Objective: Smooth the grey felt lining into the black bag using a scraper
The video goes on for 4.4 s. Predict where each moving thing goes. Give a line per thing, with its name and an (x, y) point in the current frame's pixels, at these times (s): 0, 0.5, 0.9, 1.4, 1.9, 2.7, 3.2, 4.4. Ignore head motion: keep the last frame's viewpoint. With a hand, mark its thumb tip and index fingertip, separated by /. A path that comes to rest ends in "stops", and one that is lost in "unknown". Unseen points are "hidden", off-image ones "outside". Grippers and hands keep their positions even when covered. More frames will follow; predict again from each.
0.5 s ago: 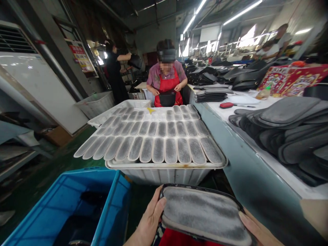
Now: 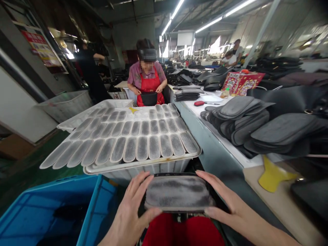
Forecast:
black bag with grey felt lining: (179, 193) (178, 195) (180, 190) (181, 188) (185, 192) (186, 191) (185, 194) (172, 194)
left hand: (155, 203)/(154, 182) (169, 207)/(172, 216) (165, 200)/(165, 173) (181, 201)/(174, 171) (180, 203)/(175, 174) (181, 203)/(175, 174) (181, 204)/(176, 175) (160, 205)/(144, 180)
right hand: (208, 207)/(200, 177) (197, 211)/(199, 213) (190, 200)/(199, 173) (190, 207)/(199, 166) (194, 208)/(218, 182) (204, 201)/(209, 185) unknown

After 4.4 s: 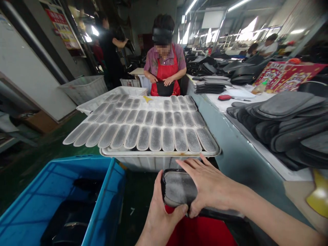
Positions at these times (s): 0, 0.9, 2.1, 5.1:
black bag with grey felt lining: (197, 193) (200, 194) (208, 189) (207, 201)
left hand: (184, 203)/(163, 172) (182, 200)/(168, 171) (181, 165)/(186, 173) (213, 184)/(203, 188)
right hand: (191, 214)/(179, 160) (206, 220)/(192, 163) unknown

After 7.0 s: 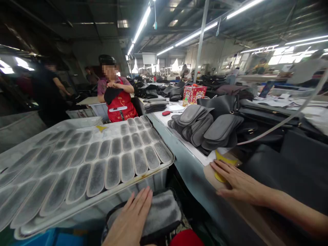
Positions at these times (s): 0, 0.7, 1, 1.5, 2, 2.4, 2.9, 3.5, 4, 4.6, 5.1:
black bag with grey felt lining: (148, 217) (144, 219) (144, 218) (147, 212) (148, 211) (148, 211) (149, 212) (147, 221) (144, 237) (145, 219) (146, 217)
yellow plastic scraper: (224, 166) (203, 169) (196, 170) (174, 175) (179, 180) (193, 184) (188, 186) (209, 209) (186, 236) (204, 244) (186, 225)
left hand: outside/(153, 193) (163, 242)/(153, 192) (162, 242)/(153, 190) (145, 207)/(155, 190) (142, 207)/(157, 187) (148, 212)/(159, 189) (148, 211)/(158, 187) (170, 233)/(161, 190) (173, 229)/(162, 245) outside/(158, 190) (168, 241)/(158, 189)

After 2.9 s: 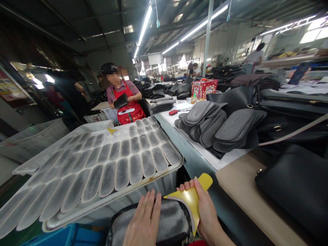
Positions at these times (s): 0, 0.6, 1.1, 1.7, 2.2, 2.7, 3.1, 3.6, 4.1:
black bag with grey felt lining: (151, 221) (148, 232) outside (148, 229) (149, 226) (149, 225) (149, 223) stops
yellow plastic scraper: (191, 198) (212, 222) (175, 236) outside (194, 241) (193, 237) (191, 234) (190, 232) (189, 232)
left hand: (151, 220)/(161, 195) outside/(163, 198) outside outside/(161, 197) outside/(162, 196) outside/(162, 195) outside/(161, 194) (172, 245)/(162, 193) (171, 244)/(162, 194)
right hand: (193, 178)/(192, 188) (223, 201)/(217, 201) outside/(215, 193) outside/(204, 219) outside/(191, 206) outside/(188, 204) (192, 244)/(188, 204) (191, 241)/(189, 203) (190, 242)/(187, 203)

